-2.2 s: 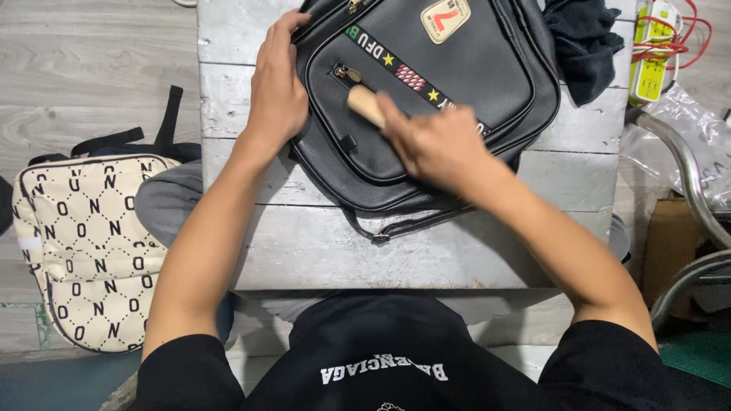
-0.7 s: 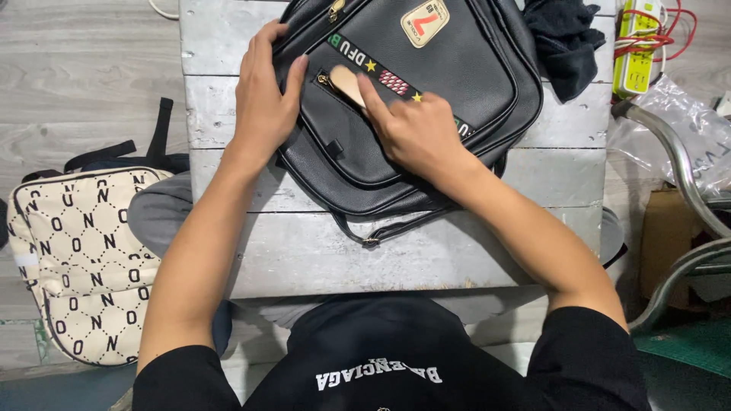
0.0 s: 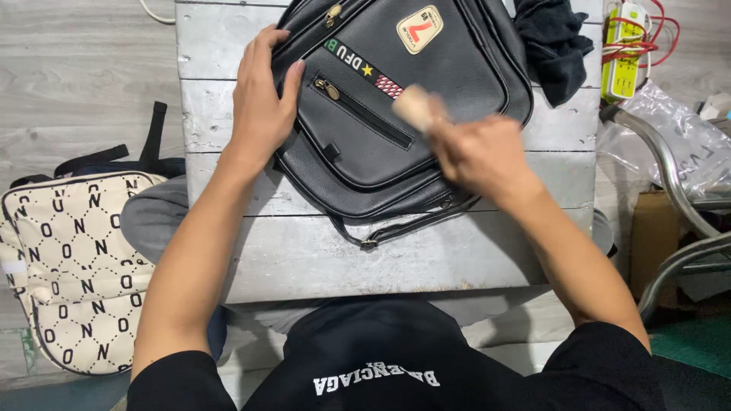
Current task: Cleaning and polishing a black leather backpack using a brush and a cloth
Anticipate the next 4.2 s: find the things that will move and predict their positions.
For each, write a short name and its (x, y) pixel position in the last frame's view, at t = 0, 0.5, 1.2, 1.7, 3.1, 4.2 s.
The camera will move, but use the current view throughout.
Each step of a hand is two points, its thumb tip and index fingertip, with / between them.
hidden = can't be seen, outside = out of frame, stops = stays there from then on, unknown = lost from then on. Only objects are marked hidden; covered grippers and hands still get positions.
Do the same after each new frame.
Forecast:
wooden-handled brush: (432, 121) (444, 115) (287, 46) (302, 43) (313, 47) (263, 15)
dark cloth: (553, 46) (553, 46) (553, 46) (573, 2) (436, 45) (361, 22)
left hand: (297, 62)/(288, 35) (295, 59)/(290, 33) (282, 56)/(282, 21) (288, 65)/(299, 28) (294, 76)/(312, 32) (279, 46)/(275, 29)
right hand: (433, 137)/(434, 132) (450, 131)/(450, 95) (538, 34)/outside (575, 44)/outside (435, 75)/(411, 47) (383, 35)/(362, 22)

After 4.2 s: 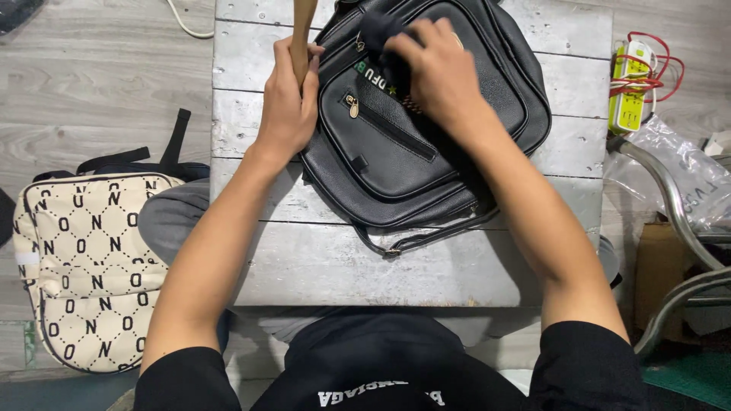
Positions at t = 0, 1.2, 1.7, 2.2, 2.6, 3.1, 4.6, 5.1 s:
wooden-handled brush: (302, 34) (301, 36) (307, 32) (310, 37) (310, 39) (329, 43) (313, 34) (307, 38)
dark cloth: (388, 46) (363, 148) (346, 115) (376, 119) (407, 154) (379, 129) (378, 122) (340, 107)
left hand: (313, 63)/(311, 47) (315, 58)/(309, 39) (320, 59)/(314, 41) (322, 61)/(315, 41) (322, 63)/(315, 43) (333, 73)/(325, 59) (325, 65)/(324, 45) (324, 58)/(318, 39)
right hand: (407, 58)/(389, 45) (406, 165)/(378, 162) (367, 141)/(347, 130) (400, 132)/(381, 116) (438, 172)/(417, 155) (379, 116)/(366, 107) (379, 111)/(365, 103) (340, 137)/(327, 119)

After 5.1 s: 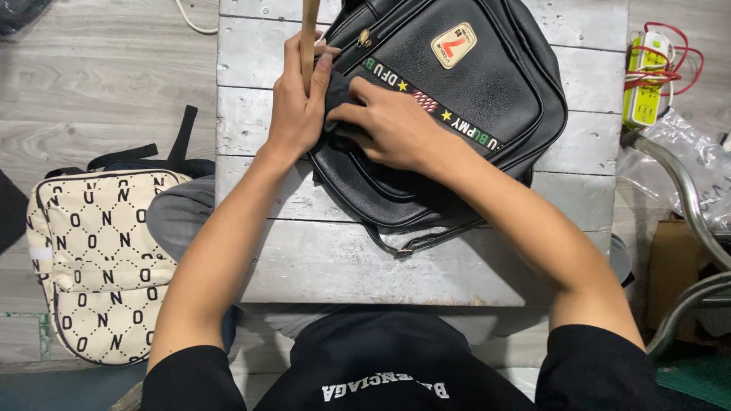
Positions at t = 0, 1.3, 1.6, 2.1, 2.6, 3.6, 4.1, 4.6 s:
wooden-handled brush: (308, 34) (302, 35) (302, 39) (323, 42) (327, 40) (328, 36) (345, 47) (435, 166)
dark cloth: (342, 105) (366, 119) (403, 143) (437, 155) (424, 135) (444, 47) (550, 66) (598, 62)
left hand: (326, 55)/(320, 36) (320, 55)/(317, 37) (320, 55)/(318, 37) (337, 64)/(333, 44) (339, 64)/(335, 46) (338, 66)/(332, 50) (349, 75)/(338, 48) (408, 155)/(426, 141)
right hand: (343, 135)/(329, 116) (366, 124)/(368, 106) (408, 152)/(413, 125) (447, 169)/(440, 138) (432, 149)/(428, 120) (459, 39)/(454, 18) (572, 68)/(569, 27) (474, 171)/(502, 119)

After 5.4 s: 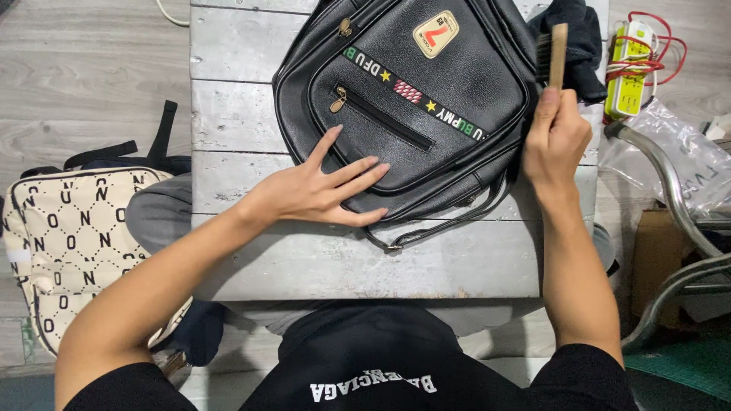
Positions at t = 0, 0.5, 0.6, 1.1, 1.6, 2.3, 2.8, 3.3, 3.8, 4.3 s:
black leather backpack: (408, 98) (427, 75) (448, 32) (346, 55) (371, 105) (383, 110) (381, 105) (376, 111) stops
wooden-handled brush: (556, 73) (666, 89) (687, 93) (665, 84) (625, 76) (396, 204) (422, 115) (423, 25) (374, 10) (322, 109)
left hand: (359, 206)/(382, 213) (364, 140)/(380, 141) (354, 105)/(371, 38) outside (248, 145)/(245, 143) (323, 99)/(313, 48) (312, 91)/(308, 39) (292, 86)/(274, 38) (285, 38)/(284, 29) (275, 31)/(280, 28)
right hand: (554, 90)/(548, 114) (626, 108)/(605, 111) (646, 112)/(618, 110) (628, 104)/(602, 103) (602, 98)/(580, 99) (419, 217)/(389, 198) (453, 126)/(407, 95) (438, 52)/outside (391, 43)/outside (348, 139)/(309, 85)

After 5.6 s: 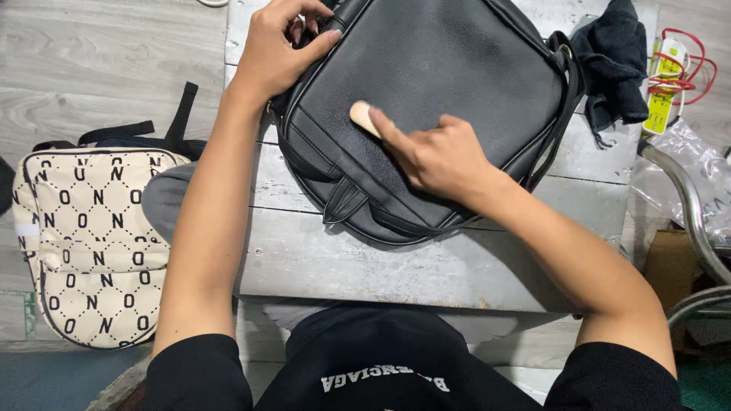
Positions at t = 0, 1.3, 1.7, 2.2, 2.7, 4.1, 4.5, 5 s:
wooden-handled brush: (382, 129) (423, 87) (422, 85) (420, 87) (447, 57) (409, 136) (423, 112) (467, 69)
right hand: (392, 148)/(374, 110) (425, 105)/(418, 65) (424, 108)/(418, 65) (422, 109)/(418, 66) (451, 77)/(452, 36) (420, 148)/(393, 116) (448, 140)/(407, 92) (476, 88)/(472, 49)

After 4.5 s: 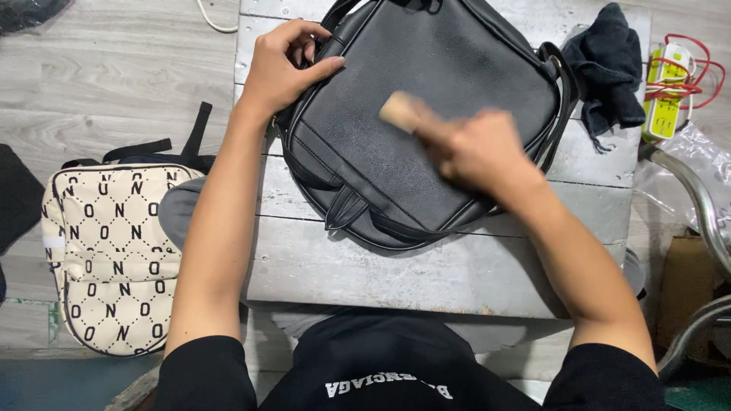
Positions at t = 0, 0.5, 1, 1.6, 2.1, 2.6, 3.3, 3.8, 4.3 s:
wooden-handled brush: (418, 122) (457, 80) (411, 141) (504, 112) (462, 186) (429, 113) (412, 21) (354, 151) (443, 151)
left hand: (342, 62)/(328, 42) (340, 62)/(326, 40) (340, 60)/(327, 39) (341, 61)/(327, 39) (342, 59)/(328, 38) (340, 59)/(326, 38) (321, 43)/(324, 40) stops
right hand: (443, 148)/(402, 104) (468, 98)/(461, 62) (424, 156)/(400, 121) (517, 143)/(503, 93) (480, 210)/(448, 168) (447, 126)/(421, 97) (418, 34)/outside (374, 169)/(345, 134) (457, 169)/(428, 136)

